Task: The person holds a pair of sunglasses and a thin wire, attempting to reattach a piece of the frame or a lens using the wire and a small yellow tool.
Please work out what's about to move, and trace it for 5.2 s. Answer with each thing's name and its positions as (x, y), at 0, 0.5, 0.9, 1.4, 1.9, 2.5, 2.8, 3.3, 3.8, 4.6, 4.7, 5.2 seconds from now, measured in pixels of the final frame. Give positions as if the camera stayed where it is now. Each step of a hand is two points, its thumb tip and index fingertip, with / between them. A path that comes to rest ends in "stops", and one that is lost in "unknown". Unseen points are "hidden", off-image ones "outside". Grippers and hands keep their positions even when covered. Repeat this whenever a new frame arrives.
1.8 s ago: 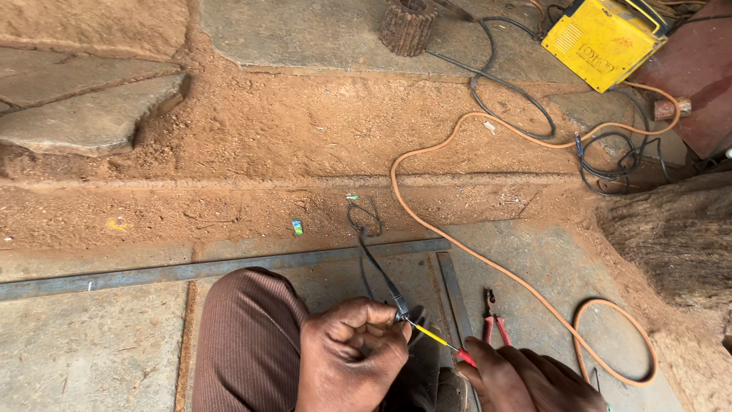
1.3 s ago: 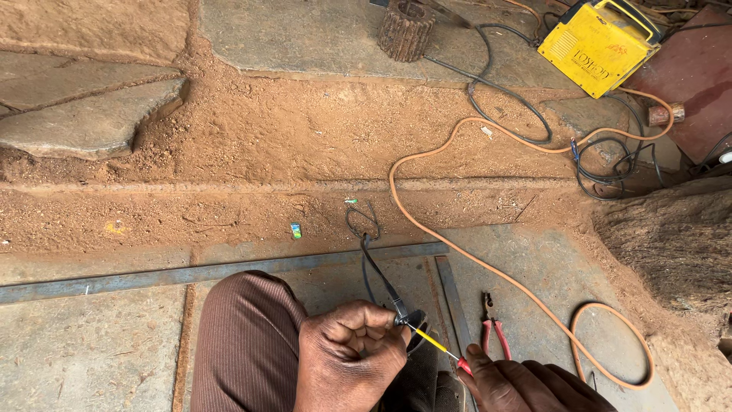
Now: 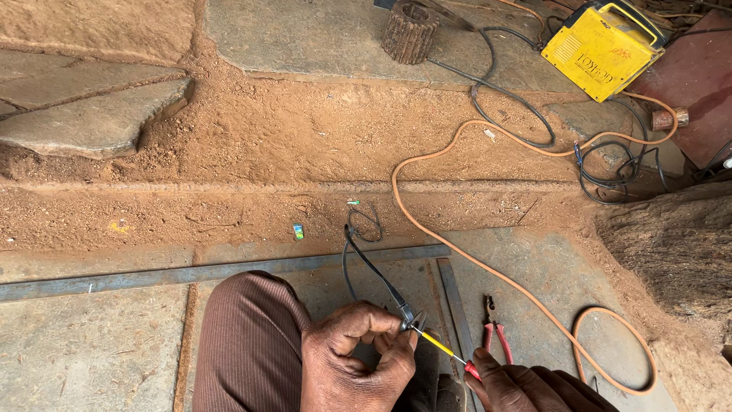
black sunglasses: (407, 318) (406, 322) (410, 325) (428, 337) (429, 338) (407, 323) (407, 315) (419, 320) (423, 318) (416, 312) (413, 312) (402, 309)
yellow and red screwdriver: (453, 355) (452, 357) (456, 362) (471, 380) (465, 372) (483, 317) (472, 318) (458, 319) (458, 327) (488, 322) (468, 311) (462, 353)
left hand: (411, 342)/(404, 333) (403, 344)/(400, 344) (411, 347)/(404, 339) (428, 361)/(418, 353) (429, 362)/(418, 354) (395, 328)/(393, 321) (403, 329)/(401, 321) (412, 330)/(412, 326) (419, 332)/(418, 328) (414, 328)/(410, 325) (411, 327)/(406, 324) (401, 327)/(397, 321)
right hand: (485, 389)/(485, 356) (475, 394)/(478, 354) (475, 390)/(484, 362) (465, 390)/(486, 369) (466, 406)/(479, 386) (507, 342)/(484, 322) (490, 324)/(463, 325) (470, 332)/(453, 325) (471, 337)/(456, 322) (510, 297)/(458, 311) (482, 313)/(457, 302) (486, 390)/(487, 353)

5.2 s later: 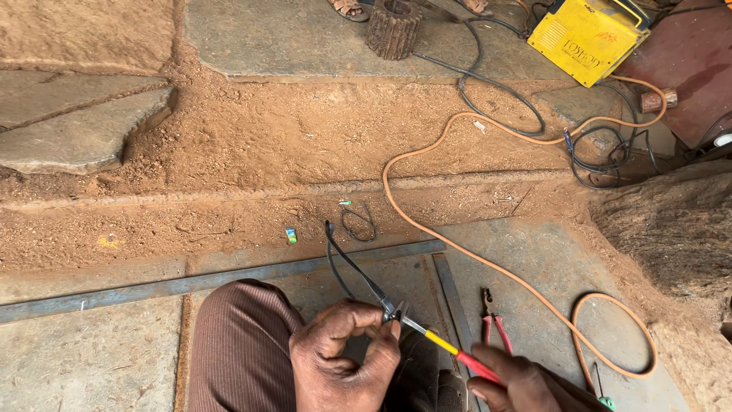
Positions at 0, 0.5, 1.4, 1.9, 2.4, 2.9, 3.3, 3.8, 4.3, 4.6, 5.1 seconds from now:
black sunglasses: (390, 312) (389, 317) (384, 316) (380, 315) (383, 309) (384, 309) (386, 310) (376, 309) (375, 308) (373, 307) (381, 316)
yellow and red screwdriver: (455, 351) (448, 356) (447, 352) (444, 348) (445, 355) (445, 351) (444, 353) (443, 362) stops
left hand: (391, 330)/(385, 325) (392, 336)/(388, 336) (395, 338)/(386, 328) (403, 334)/(383, 333) (397, 334)/(387, 324) (394, 332)/(386, 322) (395, 333)/(386, 326) (394, 338)/(385, 325) (390, 336)/(382, 328) (391, 337)/(382, 326) (404, 350)/(392, 336)
right hand: (481, 388)/(480, 350) (476, 391)/(482, 361) (466, 382)/(475, 344) (465, 382)/(471, 343) (468, 384)/(477, 348) (469, 380)/(476, 345) (468, 388)/(473, 348) (457, 393)/(463, 350) (458, 385)/(453, 379) (461, 375)/(449, 373) (442, 387)/(466, 377)

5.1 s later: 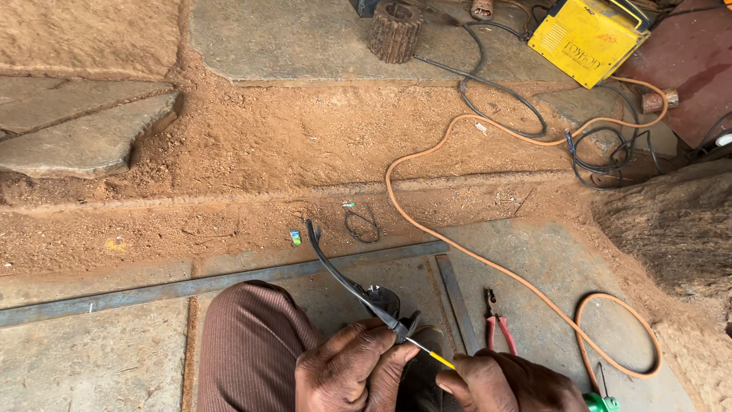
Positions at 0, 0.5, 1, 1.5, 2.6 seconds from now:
black sunglasses: (389, 314) (387, 314) (406, 324) (417, 321) (409, 333)
yellow and red screwdriver: (448, 364) (437, 366) (486, 333) (494, 348) (509, 328)
left hand: (412, 347)/(399, 333) (408, 348)/(396, 334) (356, 296)/(366, 302) (382, 303)/(393, 305) (381, 312)/(390, 299)
right hand: (449, 385)/(472, 374) (450, 375)/(460, 390) (449, 342)/(446, 324) (453, 344)/(448, 334) (471, 315)/(468, 286)

